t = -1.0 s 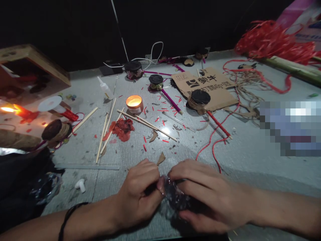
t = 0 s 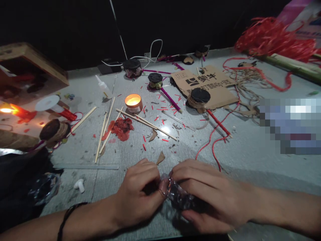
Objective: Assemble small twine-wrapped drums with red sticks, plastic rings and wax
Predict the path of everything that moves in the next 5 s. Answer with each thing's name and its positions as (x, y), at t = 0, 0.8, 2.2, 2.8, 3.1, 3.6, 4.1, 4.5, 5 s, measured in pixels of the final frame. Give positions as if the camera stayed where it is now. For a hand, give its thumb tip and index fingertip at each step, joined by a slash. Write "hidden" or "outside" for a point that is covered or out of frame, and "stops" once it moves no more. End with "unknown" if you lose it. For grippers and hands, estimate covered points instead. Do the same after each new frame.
clear plastic ring: (176, 194) (174, 196) (177, 186) (176, 187) (176, 187) (176, 191) (175, 191) (175, 191) (175, 194)
left hand: (164, 179)/(157, 193) (163, 180)/(158, 197) (165, 180)/(157, 192) (165, 183)/(160, 195) (164, 181)/(159, 195) (164, 184)/(156, 198) (164, 183)/(156, 198) (165, 182)/(157, 197) (165, 184)/(157, 200)
right hand: (183, 215)/(177, 200) (182, 216)/(176, 203) (185, 208)/(188, 201) (184, 210)/(185, 202) (184, 213)/(183, 202) (184, 217)/(183, 206) (183, 219)/(183, 206) (184, 220)/(182, 205) (183, 225)/(181, 209)

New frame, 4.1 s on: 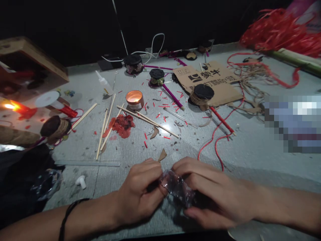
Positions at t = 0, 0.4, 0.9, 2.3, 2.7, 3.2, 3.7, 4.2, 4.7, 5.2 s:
clear plastic ring: (177, 189) (177, 189) (177, 191) (160, 198) (162, 198) (161, 197) (161, 201) (163, 201) stops
wooden chopstick: (157, 125) (157, 125) (157, 125) (152, 135) (151, 136) (150, 125) (148, 119) (146, 118) (146, 118) (156, 106)
red wax lump: (123, 124) (123, 124) (123, 124) (123, 124) (123, 124) (121, 123) (119, 121) (118, 121) (123, 110) (120, 110)
left hand: (166, 180)/(158, 196) (166, 179)/(158, 194) (167, 181)/(158, 197) (152, 186)/(139, 197) (153, 185)/(139, 197) (150, 186)/(139, 197) (151, 189)/(137, 202) (151, 189)/(136, 202) (152, 189)/(138, 203) (152, 190)/(139, 206)
right hand: (186, 217)/(185, 203) (186, 217)/(184, 202) (186, 223)/(183, 207) (191, 148)/(164, 136) (183, 150)/(160, 138) (165, 130)/(150, 124) (169, 121)/(154, 118) (171, 120)/(155, 116) (169, 117)/(155, 116) (180, 103)/(170, 109)

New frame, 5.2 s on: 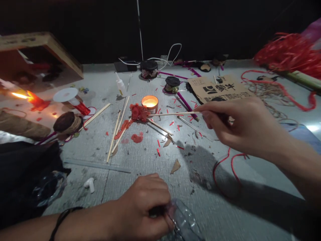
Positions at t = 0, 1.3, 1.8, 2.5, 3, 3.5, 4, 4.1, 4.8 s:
clear plastic ring: (185, 222) (185, 226) (187, 229) (186, 227) (187, 228) (190, 232) (185, 227) (186, 229) (182, 228)
wooden chopstick: (177, 114) (172, 140) (173, 146) (166, 148) (162, 152) (159, 151) (163, 151) (161, 153) (156, 146)
red wax lump: (139, 113) (137, 128) stops
left hand: (170, 204)/(158, 221) (171, 208)/(162, 224) (172, 209)/(162, 223) (171, 208)/(161, 224) (172, 209)/(165, 223) (173, 207)/(167, 225) (173, 206)/(164, 221) (174, 207)/(167, 222) (180, 208)/(170, 222)
right hand: (207, 115)/(193, 119) (216, 150)/(196, 151) (221, 159)/(197, 163) (192, 159)/(167, 147) (189, 172)/(163, 153) (181, 167)/(158, 150) (192, 173)/(167, 155) (185, 174)/(161, 154) (180, 168)/(159, 150)

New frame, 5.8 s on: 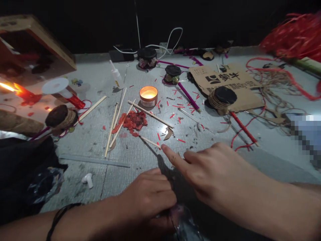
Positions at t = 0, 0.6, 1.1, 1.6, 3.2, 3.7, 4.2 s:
clear plastic ring: (185, 224) (189, 226) (189, 228) (189, 226) (186, 226) (189, 228) (187, 225)
wooden chopstick: (161, 147) (160, 147) (159, 144) (160, 145) (153, 141) (155, 140) (183, 131)
left hand: (181, 207)/(175, 216) (185, 207)/(181, 217) (182, 204)/(174, 217) (182, 204)/(173, 217) (180, 207)/(167, 220) (183, 209)/(168, 222) (178, 202)/(162, 222)
right hand: (192, 170)/(164, 149) (185, 173)/(161, 150) (181, 162)/(163, 149) (185, 162)/(166, 150) (171, 161)/(154, 143) (171, 155)/(159, 144) (212, 149)/(192, 132)

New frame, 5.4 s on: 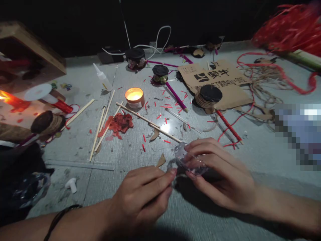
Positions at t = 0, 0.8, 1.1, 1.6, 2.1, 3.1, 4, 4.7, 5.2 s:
clear plastic ring: (189, 160) (180, 172) (179, 173) (179, 169) (174, 171) (174, 172) (172, 173) (178, 168) (177, 173)
left hand: (168, 188)/(181, 177) (172, 191)/(179, 195) (172, 192)/(178, 195) (171, 190)/(179, 193) (171, 188)/(177, 193) (171, 191)/(177, 196) (171, 196)/(176, 200) (178, 207)/(178, 196) (163, 189)/(159, 209)
right hand: (192, 172)/(189, 170) (191, 192)/(185, 188) (189, 192)/(183, 188) (190, 189)/(184, 185) (186, 188)/(181, 186) (187, 189)/(182, 189) (188, 190)/(183, 188) (191, 179)/(185, 180) (187, 186)/(181, 187)

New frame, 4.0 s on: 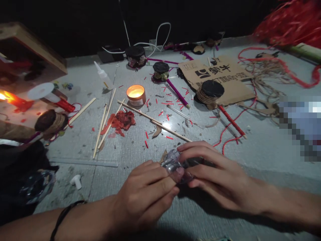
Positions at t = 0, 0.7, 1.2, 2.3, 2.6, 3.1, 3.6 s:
clear plastic ring: (176, 167) (182, 162) (181, 167) (173, 187) (172, 177) (159, 163) (153, 174)
twine-wrapped drum with red stick: (211, 94) (211, 94) (211, 94) (211, 94) (211, 94) (211, 94) (229, 71)
left hand: (176, 189)/(181, 193) (183, 199)/(182, 189) (168, 182)/(164, 202) (170, 196)/(176, 166) (169, 185)/(169, 159) (159, 169)/(159, 144) (143, 163)/(142, 175)
right hand: (192, 183)/(187, 182) (195, 172)/(189, 173) (191, 179)/(185, 180) (185, 196)/(178, 171) (186, 183)/(181, 162) (198, 148)/(191, 139) (239, 97)/(234, 102)

